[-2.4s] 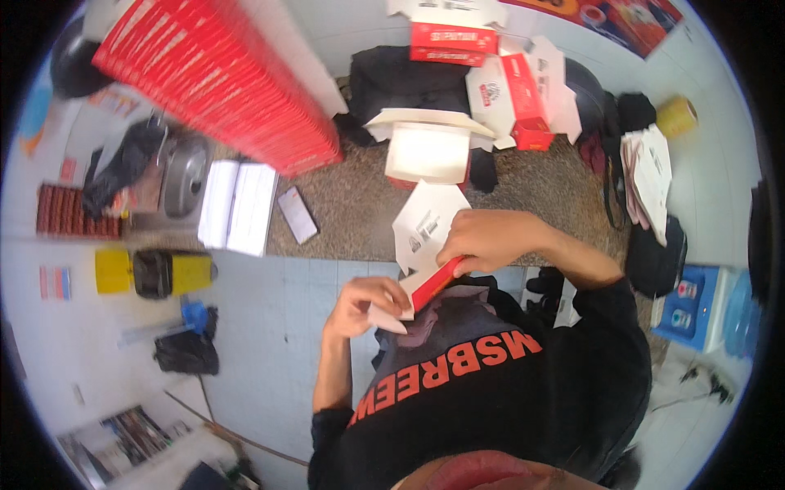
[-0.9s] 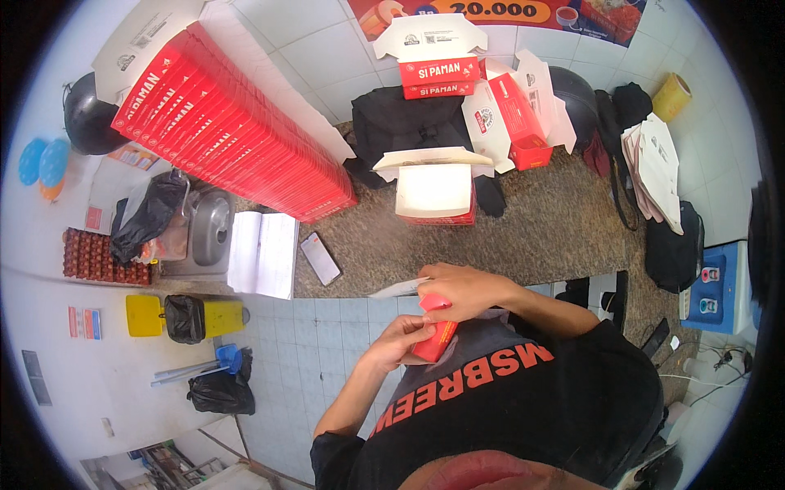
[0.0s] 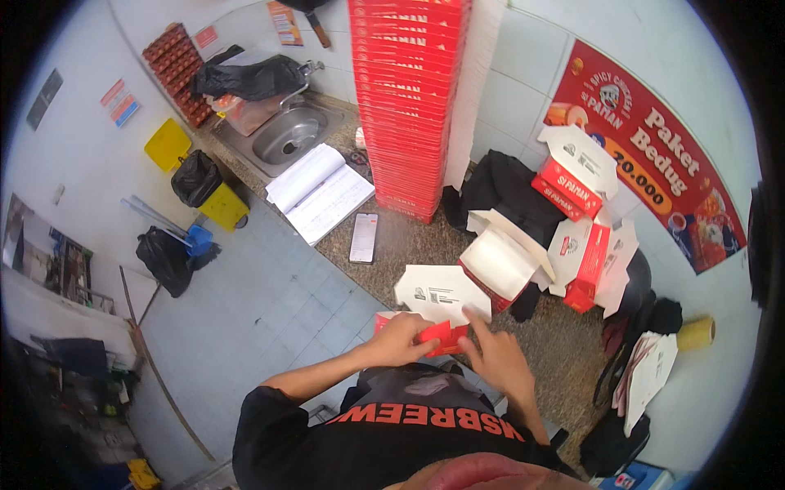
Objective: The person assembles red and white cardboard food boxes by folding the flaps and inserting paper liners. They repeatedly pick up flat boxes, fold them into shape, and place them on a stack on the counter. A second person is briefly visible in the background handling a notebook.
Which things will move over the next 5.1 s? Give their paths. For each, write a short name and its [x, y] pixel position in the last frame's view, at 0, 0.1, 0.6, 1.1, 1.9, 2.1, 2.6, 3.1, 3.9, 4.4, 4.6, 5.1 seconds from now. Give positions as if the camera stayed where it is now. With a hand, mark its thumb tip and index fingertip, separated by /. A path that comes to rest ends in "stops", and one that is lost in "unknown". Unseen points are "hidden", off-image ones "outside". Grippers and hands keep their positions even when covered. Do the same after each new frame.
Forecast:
red and white cardboard food box: [435, 316] [434, 312] [468, 305] [469, 303] [409, 320] [423, 341] [471, 355] [616, 225] [632, 229] stops
red and white cardboard food box: hidden hidden hidden hidden hidden hidden hidden [670, 389] [657, 383] [657, 378] [651, 376] [605, 384]
left hand: [438, 348]/[436, 340] [436, 362]/[440, 349] [447, 316]/[436, 279] [444, 309]/[435, 271] [378, 298]/[386, 296] [398, 330]/[410, 313] [458, 337]/[475, 327] [531, 273]/[532, 276] [527, 368]/[528, 364] [523, 383]/[527, 374] [522, 384]/[527, 375] [551, 388]/[579, 364]
right hand: [459, 342]/[464, 324] [447, 352]/[454, 329] [471, 304]/[473, 294] [474, 301]/[481, 301] [455, 364]/[447, 360] [489, 350]/[493, 332] [510, 364]/[513, 340] [643, 262]/[628, 254] [617, 401]/[630, 388] [633, 388]/[634, 383] [629, 400]/[633, 395] [594, 418]/[596, 411]

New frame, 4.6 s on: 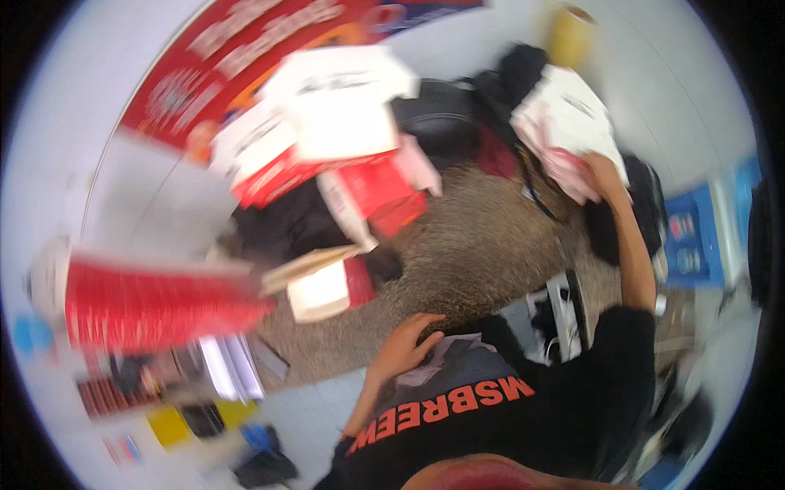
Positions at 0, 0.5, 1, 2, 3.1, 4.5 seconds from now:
red and white cardboard food box: [574, 129] [493, 277] [345, 435] [398, 415] [397, 365] [482, 450]
left hand: [441, 337]/[441, 319] [431, 355]/[415, 328] [382, 414]/[392, 412] [405, 398]/[416, 400] [402, 381]/[365, 368] [449, 425]/[448, 408]
right hand: [587, 165]/[585, 156] [537, 297]/[533, 285] [392, 400]/[386, 394] [401, 385]/[413, 381] [417, 396]/[396, 384] [498, 432]/[493, 428]

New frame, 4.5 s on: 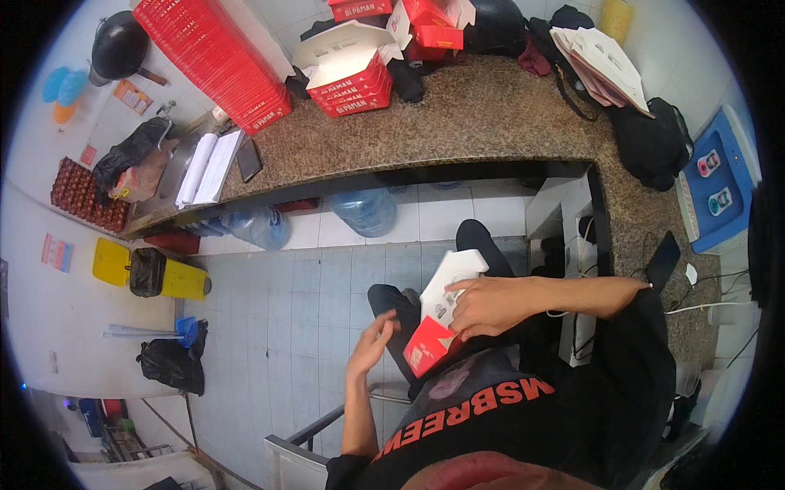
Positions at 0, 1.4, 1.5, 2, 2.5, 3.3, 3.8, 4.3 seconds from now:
red and white cardboard food box: [442, 316] [422, 328] [416, 331] [408, 313] [400, 319] [404, 233] [424, 231] [428, 240]
left hand: [396, 323]/[403, 310] [424, 340]/[433, 350] [423, 341]/[432, 351] [415, 321]/[424, 334] [411, 320]/[421, 330] [416, 283]/[415, 269] [417, 247]/[386, 222] [401, 253]/[373, 226]
right hand: [467, 340]/[462, 332] [422, 316]/[424, 311] [417, 321]/[421, 317] [408, 301]/[415, 298] [403, 313]/[415, 308] [423, 269]/[427, 246] [413, 230]/[418, 222] [416, 236]/[421, 234]

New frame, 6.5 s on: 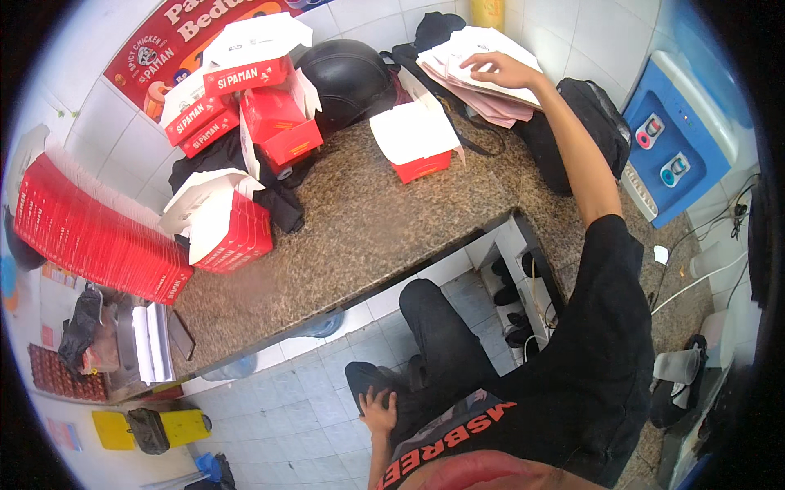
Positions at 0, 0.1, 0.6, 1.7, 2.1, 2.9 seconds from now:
right hand: [476, 77]/[469, 70] [468, 77]/[458, 69] [458, 85]/[448, 73] [463, 78]/[460, 73] [464, 84]/[460, 76] [460, 83]/[443, 77]

